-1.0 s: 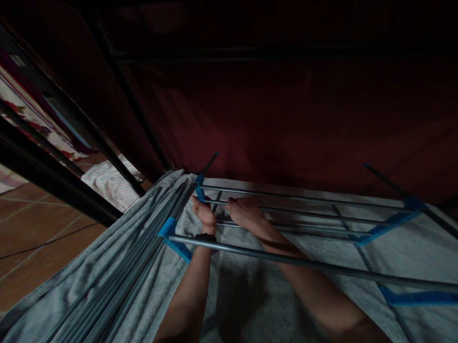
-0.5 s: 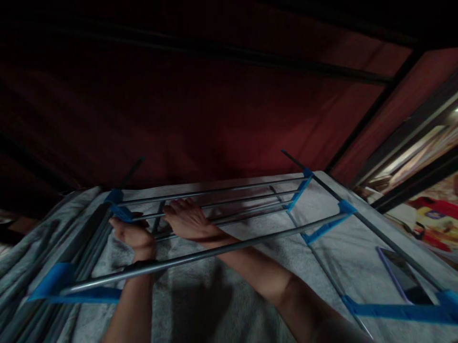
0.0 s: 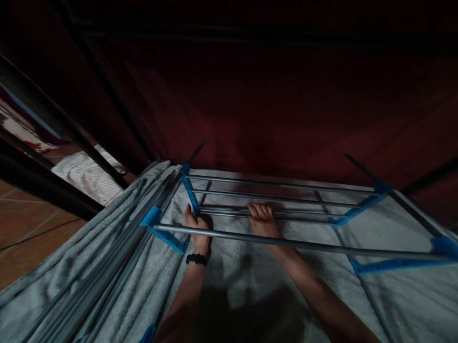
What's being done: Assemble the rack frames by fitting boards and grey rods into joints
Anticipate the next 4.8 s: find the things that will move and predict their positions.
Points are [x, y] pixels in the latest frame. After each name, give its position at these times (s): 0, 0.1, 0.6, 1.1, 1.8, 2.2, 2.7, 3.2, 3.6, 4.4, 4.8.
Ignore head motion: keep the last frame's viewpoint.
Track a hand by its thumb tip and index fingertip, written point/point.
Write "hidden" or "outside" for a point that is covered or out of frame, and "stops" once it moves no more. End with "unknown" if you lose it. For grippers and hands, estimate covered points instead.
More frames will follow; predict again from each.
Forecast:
left hand: [199, 218]/[191, 205] [201, 217]/[193, 204] [200, 210]/[196, 204] [199, 207]/[197, 201] [199, 206]/[199, 202] stops
right hand: [253, 216]/[248, 208] [248, 215]/[242, 210] [240, 214]/[235, 214] [238, 212]/[235, 212] [235, 211]/[230, 209] [214, 208]/[214, 208] stops

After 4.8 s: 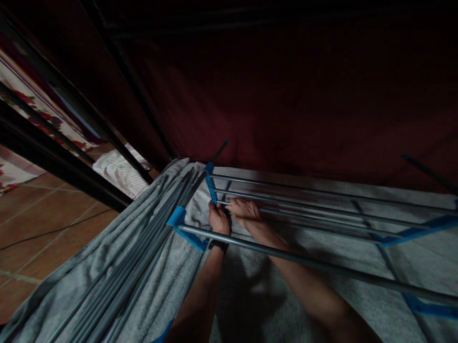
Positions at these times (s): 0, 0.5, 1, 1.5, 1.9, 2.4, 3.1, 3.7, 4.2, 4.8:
grey metal rack frame with blue joints: [311, 219] [310, 218] [311, 220] [313, 221] [312, 220] [306, 220] [304, 215] [313, 222] [313, 222] [294, 218]
grey metal rod: [302, 216] [301, 215] [303, 217] [305, 218] [303, 217] [298, 220] [297, 219] [301, 222] [302, 222] [291, 219]
left hand: [217, 205]/[216, 202] [218, 205]/[218, 202] [218, 205]/[219, 204] [218, 205]/[218, 203] [219, 206]/[220, 204] [218, 204]/[218, 203] [224, 215]/[216, 206] [218, 214]/[217, 212] [219, 213]/[218, 212] [222, 211]/[217, 213]
right hand: [228, 208]/[231, 207] [227, 205]/[232, 208] [228, 205]/[232, 208] [228, 207]/[231, 207] [227, 204]/[233, 208] [225, 205]/[229, 206] [272, 230]/[267, 220] [240, 217]/[239, 215] [237, 217]/[237, 216] [234, 217]/[236, 214]

